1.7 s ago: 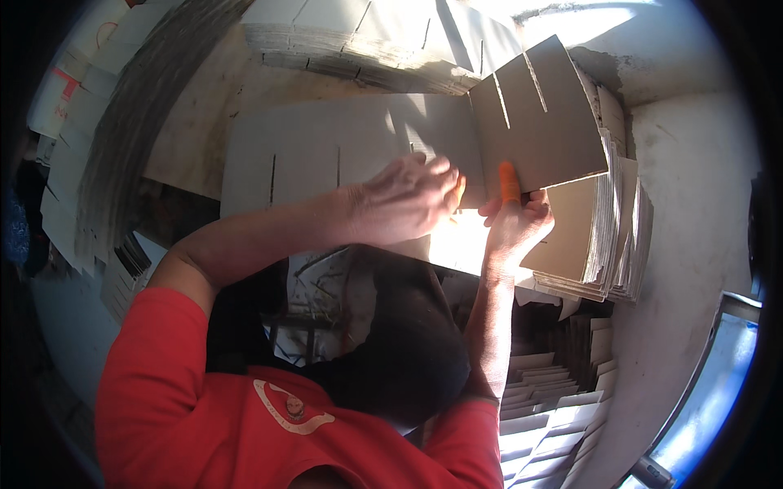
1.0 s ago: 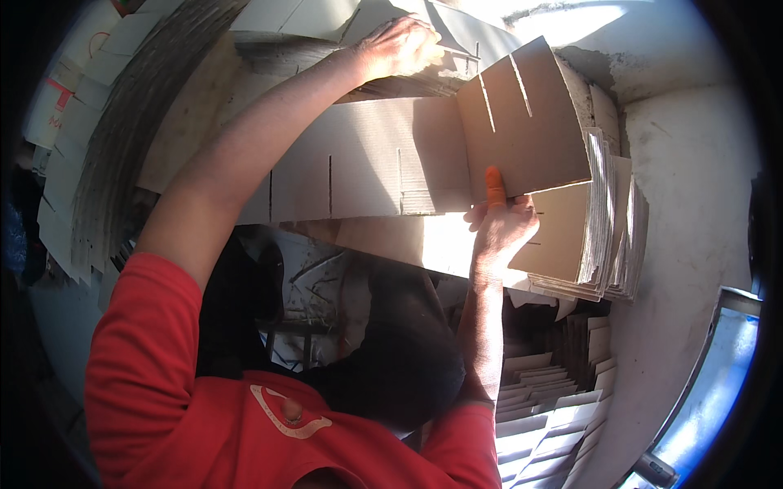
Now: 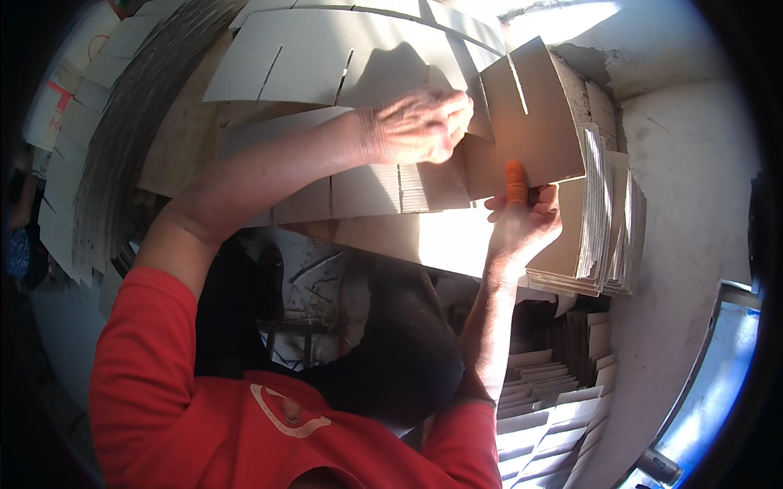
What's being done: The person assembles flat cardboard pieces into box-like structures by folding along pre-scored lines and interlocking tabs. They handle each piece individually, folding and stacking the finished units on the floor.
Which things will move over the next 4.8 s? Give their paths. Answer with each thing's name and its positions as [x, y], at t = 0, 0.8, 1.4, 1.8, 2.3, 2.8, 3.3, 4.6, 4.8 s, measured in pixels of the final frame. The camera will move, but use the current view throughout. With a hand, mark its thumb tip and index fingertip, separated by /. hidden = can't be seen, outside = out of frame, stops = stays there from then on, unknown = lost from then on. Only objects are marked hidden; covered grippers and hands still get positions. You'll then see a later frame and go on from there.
slotted cardboard divider assembly: [526, 128] [528, 127] [524, 128] [524, 127] [518, 117] [517, 101] [522, 94] [439, 148] [409, 155]
long slotted cardboard strip: [351, 57] [371, 156] [375, 150] [379, 149] [371, 155] [337, 169] [284, 206] hidden hidden
long slotted cardboard strip: hidden [354, 16] [362, 18] [363, 12] [356, 11] [316, 8] outside [218, 131] [245, 120]
left hand: [441, 140]/[443, 129] [427, 53]/[416, 29] [430, 45]/[427, 43] [429, 35]/[449, 25] [439, 46]/[444, 39] [422, 46]/[444, 29] [414, 22]/[422, 10] [331, 142]/[329, 81] [315, 149]/[309, 109]
right hand: [516, 168]/[519, 167] [517, 174]/[518, 172] [509, 174]/[512, 167] [509, 174]/[510, 170] [507, 176]/[515, 159] [510, 174]/[508, 164] [519, 176]/[511, 187] [472, 122]/[478, 128] [528, 130]/[532, 125]

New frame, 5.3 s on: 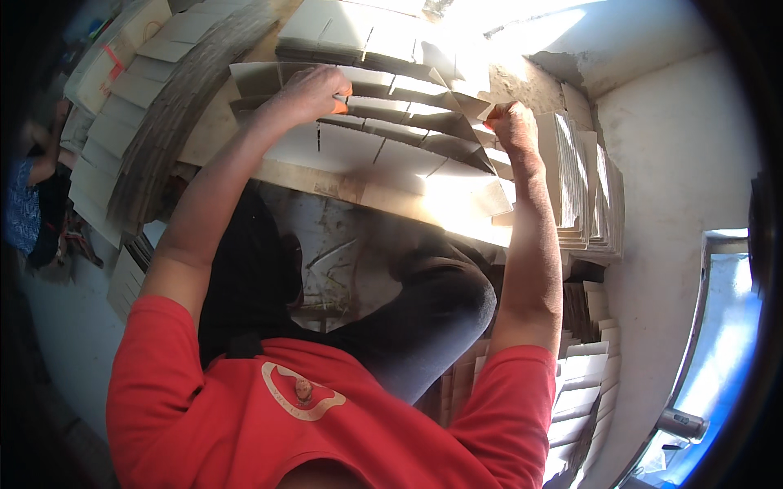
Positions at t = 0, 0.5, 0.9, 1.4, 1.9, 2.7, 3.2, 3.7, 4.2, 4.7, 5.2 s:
slotted cardboard divider assembly: [410, 126] [391, 127] [380, 130] [344, 116] [337, 114] [327, 118] [327, 119] [366, 117] [386, 134] [372, 133] [315, 119]
long slotted cardboard strip: [361, 83] [363, 82] [305, 78] [305, 78] [305, 78] [305, 78] [305, 78] [305, 78] [305, 78] hidden hidden
short slotted cardboard sheet: [541, 165] [541, 165] [590, 147] [467, 121] [466, 114] [424, 110] [415, 109] [414, 125] stops
short slotted cardboard sheet: hidden hidden [526, 170] [526, 170] [526, 170] [526, 170] [526, 170] [526, 170] [526, 170] [588, 114] [411, 88]
left hand: [341, 103]/[345, 90] [339, 90]/[346, 68] [349, 152]/[352, 140] [359, 160]/[364, 147] [376, 164]/[377, 152] [378, 159]/[378, 152] [378, 158]/[376, 150] [374, 157]/[370, 152] [335, 156]/[336, 126] [325, 155]/[329, 133] [329, 157]/[330, 147]
right hand: [488, 123]/[487, 122] [548, 199]/[563, 194] [593, 176]/[605, 178] [524, 150]/[548, 108] [523, 148]/[543, 109] [479, 155]/[492, 107] [446, 160]/[447, 106] [431, 184]/[432, 149] [549, 200]/[566, 194] [595, 166]/[617, 154] [466, 131]/[481, 74]

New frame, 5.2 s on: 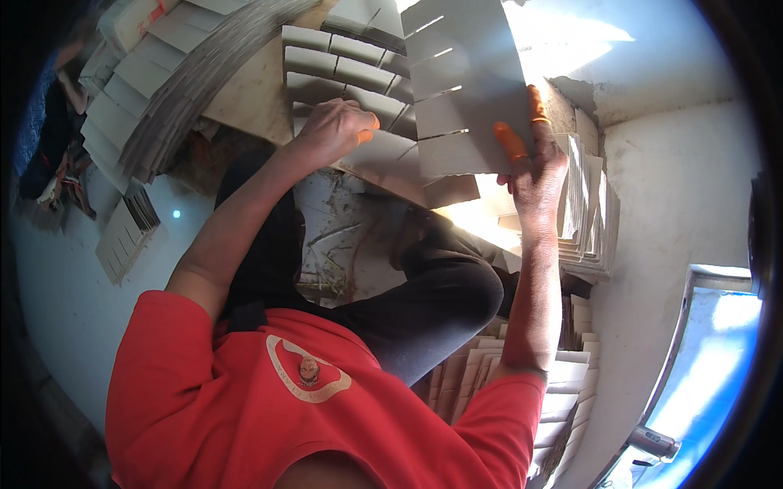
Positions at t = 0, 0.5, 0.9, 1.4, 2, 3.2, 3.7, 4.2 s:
slotted cardboard divider assembly: [361, 98] [355, 97] [388, 103] [422, 116] [409, 110] [317, 79] [366, 84] [390, 103]
short slotted cardboard sheet: [467, 88] [433, 93] [400, 98] [406, 109] [406, 109] hidden hidden hidden
short slotted cardboard sheet: [544, 184] [544, 184] [544, 184] [544, 184] [612, 113] [367, 74] [356, 82] hidden
left hand: [367, 136]/[370, 126] [370, 134]/[370, 126] [370, 132]/[373, 122] [340, 124]/[348, 92] [331, 121]/[340, 95] [342, 119]/[350, 111] [339, 119]/[348, 110] [350, 95]/[375, 55]
right hand: [506, 136]/[527, 90] [469, 124]/[483, 81] [414, 155]/[419, 123] [545, 203]/[571, 199] [605, 167]/[624, 163] [391, 94]/[397, 42] [368, 144]/[367, 86] [463, 98]/[484, 92]

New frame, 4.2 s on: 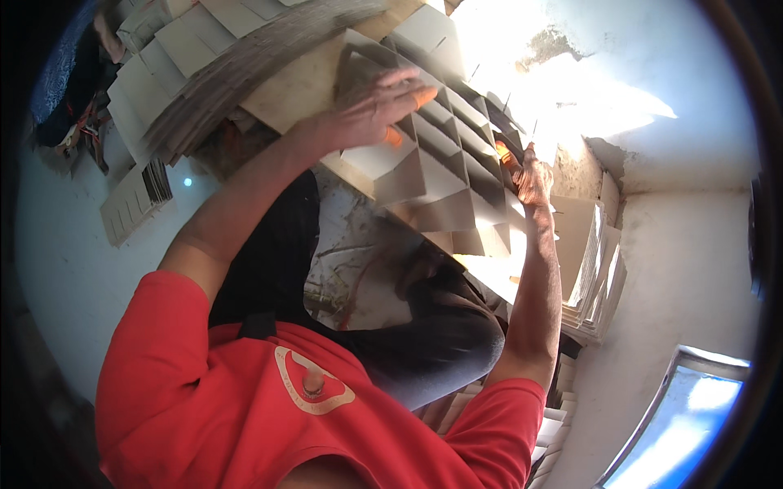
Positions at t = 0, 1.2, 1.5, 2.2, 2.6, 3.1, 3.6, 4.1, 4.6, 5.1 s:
slotted cardboard divider assembly: [440, 147] [179, 42] [225, 8] outside hidden hidden hidden hidden hidden hidden
slotted cardboard divider assembly: [570, 244] [570, 244] [570, 244] [601, 231] [622, 203] [583, 196] [583, 196] [583, 195] [583, 191] [572, 183]
long slotted cardboard strip: hidden [470, 67] [470, 67] [470, 67] [470, 67] [465, 72] [455, 82] [442, 91] [438, 100] [406, 154]
left hand: [399, 125]/[434, 92] [235, 31]/[237, 22] [222, 36]/[236, 22] [397, 96]/[400, 77] [496, 117]/[508, 99] [500, 117]/[499, 112] [501, 143]/[510, 135] [496, 145]/[503, 135] [495, 154]/[508, 146] [493, 221]/[509, 180]
right hand: [506, 149]/[527, 146] [567, 263]/[585, 253] [558, 276]/[583, 277] [583, 270]/[586, 280] [563, 255]/[568, 258] [547, 226]/[545, 230] [544, 222]/[538, 228] [538, 227]/[534, 232] [543, 217]/[539, 221] [521, 208]/[512, 224]

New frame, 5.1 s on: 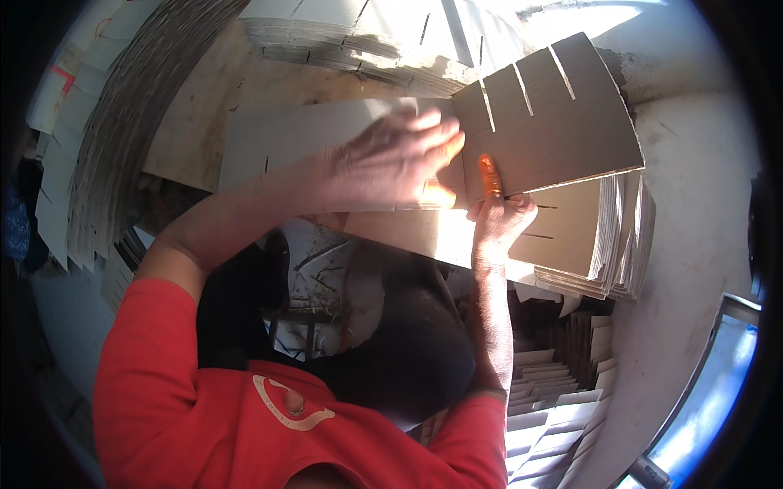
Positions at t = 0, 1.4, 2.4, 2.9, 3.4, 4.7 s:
long slotted cardboard strip: [324, 141] [351, 190] hidden hidden hidden hidden
long slotted cardboard strip: [379, 18] [346, 70] [371, 142] [374, 150] [373, 157] hidden
long slotted cardboard strip: hidden [377, 9] [367, 15] [366, 17] [366, 30] [392, 129]
left hand: [448, 199]/[454, 135] [442, 155]/[439, 147] [449, 42]/[433, 40] [455, 60]/[462, 51] [452, 89]/[465, 72] [440, 66]/[443, 36]
right hand: [487, 168]/[479, 195] [518, 165]/[513, 171] [509, 163]/[499, 174] [511, 170]/[506, 168] [514, 159]/[504, 172] [529, 172]/[530, 170]

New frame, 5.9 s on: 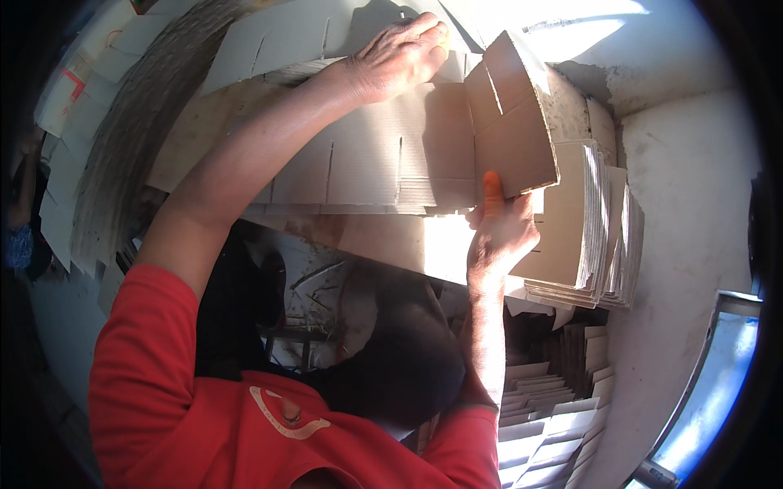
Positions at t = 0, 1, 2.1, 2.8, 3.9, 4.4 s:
slotted cardboard divider assembly: [508, 122] [475, 162] [394, 165] [367, 175] [340, 164] [333, 167]
long slotted cardboard strip: [343, 31] [340, 133] [346, 105] [346, 105] [296, 99] [287, 95]
short slotted cardboard sheet: [557, 220] [557, 220] [557, 220] [577, 150] [494, 136] [463, 140]
left hand: [433, 55]/[434, 50] [417, 115]/[430, 49] [344, 177]/[346, 163] [341, 194]/[348, 179] [333, 139]/[341, 138] [354, 103]/[354, 81]
right hand: [496, 189]/[500, 174] [496, 127]/[494, 112] [567, 244]/[582, 241] [629, 242]/[651, 212] [550, 229]/[576, 184] [508, 219]/[532, 172]

